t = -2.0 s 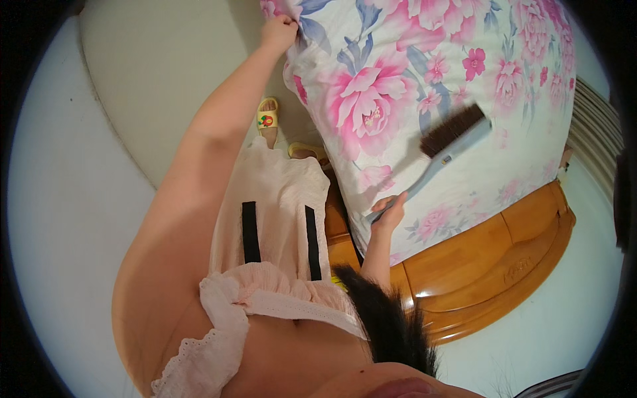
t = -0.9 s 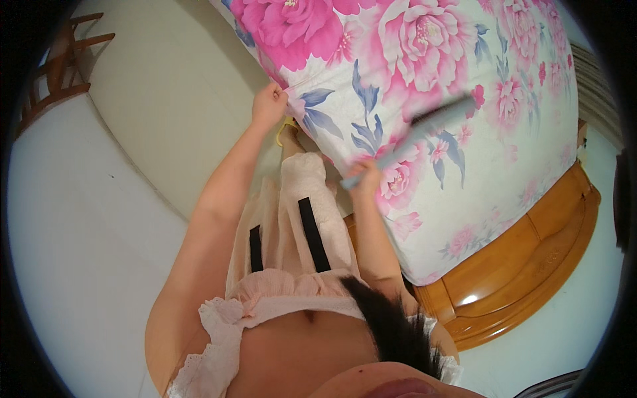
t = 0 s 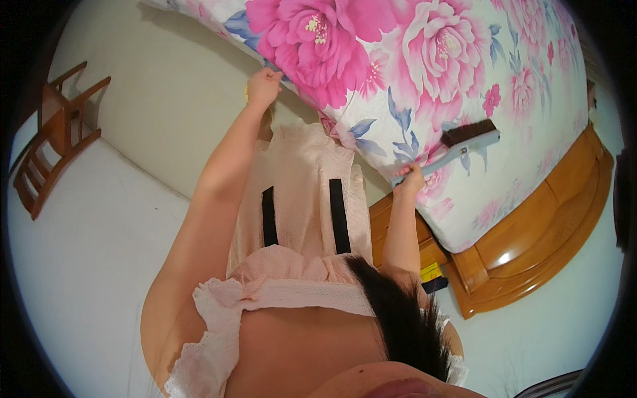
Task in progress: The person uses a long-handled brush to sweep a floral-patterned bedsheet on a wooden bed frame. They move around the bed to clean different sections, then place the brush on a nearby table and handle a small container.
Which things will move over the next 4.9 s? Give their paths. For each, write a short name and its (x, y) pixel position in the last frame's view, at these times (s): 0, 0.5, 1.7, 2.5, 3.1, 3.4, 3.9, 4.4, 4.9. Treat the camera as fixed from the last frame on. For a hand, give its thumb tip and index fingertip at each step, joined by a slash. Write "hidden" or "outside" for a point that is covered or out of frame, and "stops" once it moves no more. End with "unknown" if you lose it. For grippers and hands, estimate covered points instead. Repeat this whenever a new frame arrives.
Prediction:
long-handled gray-blue brush: (458, 147) (330, 63) (464, 184) (492, 208) (479, 226) (488, 208) (472, 196) (365, 103) (432, 124)
pink floral bedsheet: (438, 90) (406, 66) (492, 134) (492, 134) (492, 134) (492, 134) (492, 134) (492, 134) (440, 79)
left hand: (282, 73)/(277, 82) (269, 58)/(270, 57) (335, 59)/(333, 40) (379, 139)/(394, 120) (376, 143)/(386, 120) (382, 144)/(391, 122) (392, 144)/(407, 127) (286, 77)/(264, 58) (243, 44)/(245, 45)
right hand: (410, 163)/(410, 167) (292, 153)/(294, 150) (433, 194)/(421, 195) (469, 209)/(463, 207) (463, 226)/(461, 226) (465, 206)/(464, 206) (443, 210)/(443, 210) (335, 179)/(339, 183) (384, 170)/(387, 175)

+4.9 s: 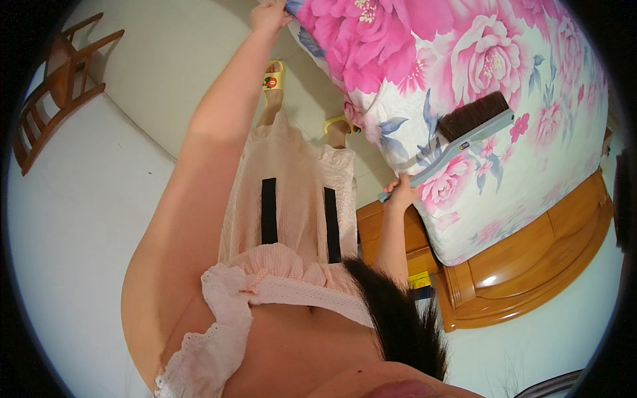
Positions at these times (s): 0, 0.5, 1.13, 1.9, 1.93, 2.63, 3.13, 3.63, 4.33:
long-handled gray-blue brush: (462, 137) (459, 135) (363, 67) (403, 38) (382, 23) (449, 53) outside outside outside
pink floral bedsheet: (478, 95) (478, 87) (485, 77) outside outside outside outside outside hidden
left hand: (280, 7)/(282, 8) outside/(274, 3) outside outside outside outside outside unknown
right hand: (403, 173)/(405, 178) (395, 167)/(397, 171) (327, 162)/(332, 163) (332, 84)/(332, 88) (315, 80)/(317, 84) (372, 56)/(369, 62) outside outside/(229, 1) outside

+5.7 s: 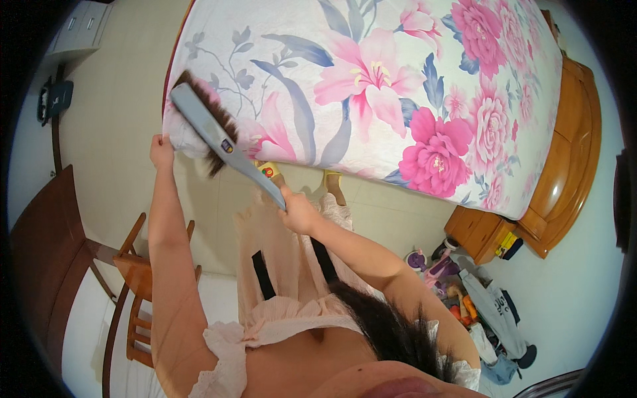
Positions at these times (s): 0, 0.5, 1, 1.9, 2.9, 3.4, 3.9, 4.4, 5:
long-handled gray-blue brush: (219, 137) (485, 123) (234, 16) (259, 105) (269, 150) (452, 208) (354, 215) (411, 264) (454, 212)
pink floral bedsheet: (398, 90) (403, 65) (381, 55) (394, 104) (384, 87) (381, 83) (445, 94) (492, 158) (389, 14)
left hand: (166, 135)/(164, 140) (168, 136)/(167, 141) (168, 138)/(169, 142) (166, 132)/(164, 136) (231, 122)/(231, 95) (190, 101)/(166, 90) (275, 131)/(267, 118) (346, 207)/(345, 193) (319, 183)/(314, 173)
right hand: (285, 204)/(283, 189) (461, 140)/(468, 139) (267, 83)/(270, 55) (289, 200)/(294, 172) (298, 229)/(304, 202) (405, 222)/(421, 221) (332, 264)/(345, 241) (373, 288)/(384, 277) (436, 213)/(431, 207)

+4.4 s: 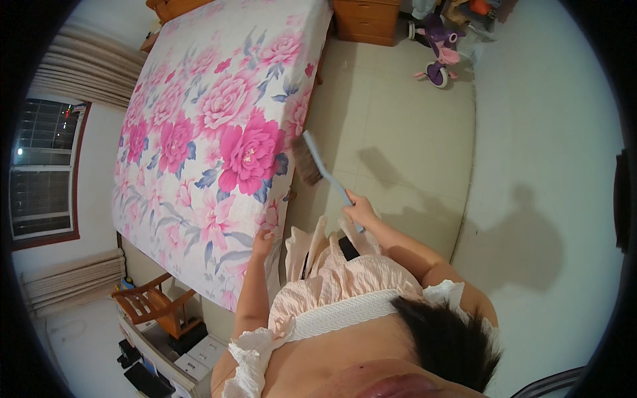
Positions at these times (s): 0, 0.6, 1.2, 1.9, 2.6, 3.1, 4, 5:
long-handled gray-blue brush: (317, 167) (297, 100) (300, 53) (312, 40) (287, 16) outside (274, 16) (278, 5)
pink floral bedsheet: (209, 139) (227, 144) (227, 144) (227, 144) (227, 144) (227, 144) outside outside
left hand: (272, 234)/(269, 232) (270, 244)/(269, 245) (250, 145)/(240, 140) (283, 121)/(266, 116) (300, 79)/(286, 80) (300, 42)/(290, 46) (281, 23)/(265, 27) outside
right hand: (344, 207)/(343, 188) (294, 131)/(299, 131) (302, 88)/(310, 88) (322, 76)/(325, 64) (316, 41)/(310, 29) (326, 8)/outside outside outside

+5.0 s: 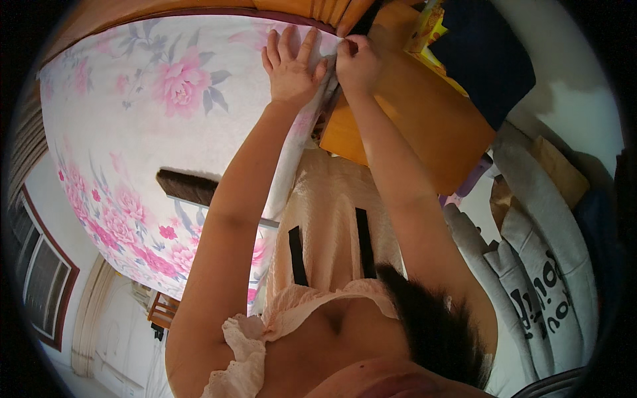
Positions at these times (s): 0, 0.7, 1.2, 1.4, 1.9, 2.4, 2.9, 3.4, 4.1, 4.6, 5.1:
long-handled gray-blue brush: (195, 191) (195, 191) (195, 191) (195, 191) (195, 191) (195, 191) (195, 191) (195, 191) (196, 201) (201, 196) (210, 184)
pink floral bedsheet: (159, 139) (193, 151) (193, 151) (193, 151) (193, 151) (188, 165) (189, 170) (189, 191) (206, 208) stops
left hand: (323, 62)/(317, 33) (335, 56)/(327, 44) (361, 56)/(333, 46) (362, 57)/(335, 47) (361, 53)/(336, 46) (350, 54)/(336, 45) (310, 26)/(307, 34) (320, 37)/(308, 32) (208, 172)/(198, 165) (252, 217)/(241, 226) (282, 204)/(264, 203)
right hand: (345, 43)/(348, 41) (505, 136)/(506, 136) (506, 113)/(503, 112) (506, 112)/(502, 111) (503, 109)/(497, 108) (497, 106)/(497, 110) (492, 102)/(498, 109) (486, 120)/(496, 121) (275, 230)/(266, 213) (269, 207)/(266, 195) (280, 204)/(286, 204)

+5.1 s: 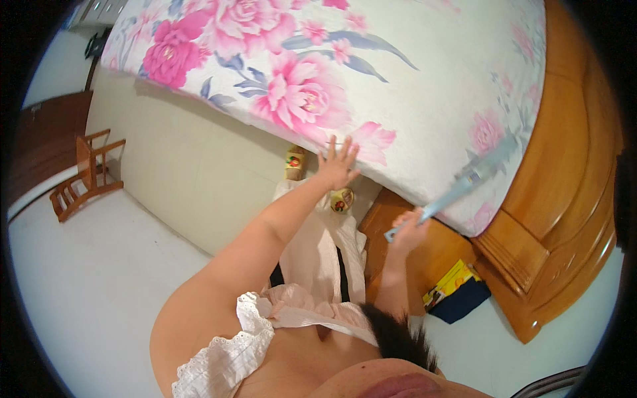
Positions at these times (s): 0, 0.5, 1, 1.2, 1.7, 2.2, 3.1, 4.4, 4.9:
long-handled gray-blue brush: (470, 177) (378, 90) (220, 60) (152, 97) (234, 11) (119, 43) outside (116, 13) (108, 17)
left hand: (356, 168)/(353, 144) (267, 164)/(270, 159) (205, 171)/(209, 171) (195, 168)/(200, 168) (151, 141)/(155, 142) (123, 111)/(126, 111) (114, 58)/(113, 53) (99, 75)/(103, 74) (93, 73)/(96, 73)
right hand: (419, 209)/(414, 211) (357, 145)/(357, 151) (213, 116)/(219, 118) (170, 127)/(175, 128) (205, 39)/(206, 45) (122, 66)/(124, 65) (154, 23)/(160, 18) (102, 43)/(107, 31) (95, 49)/(102, 38)

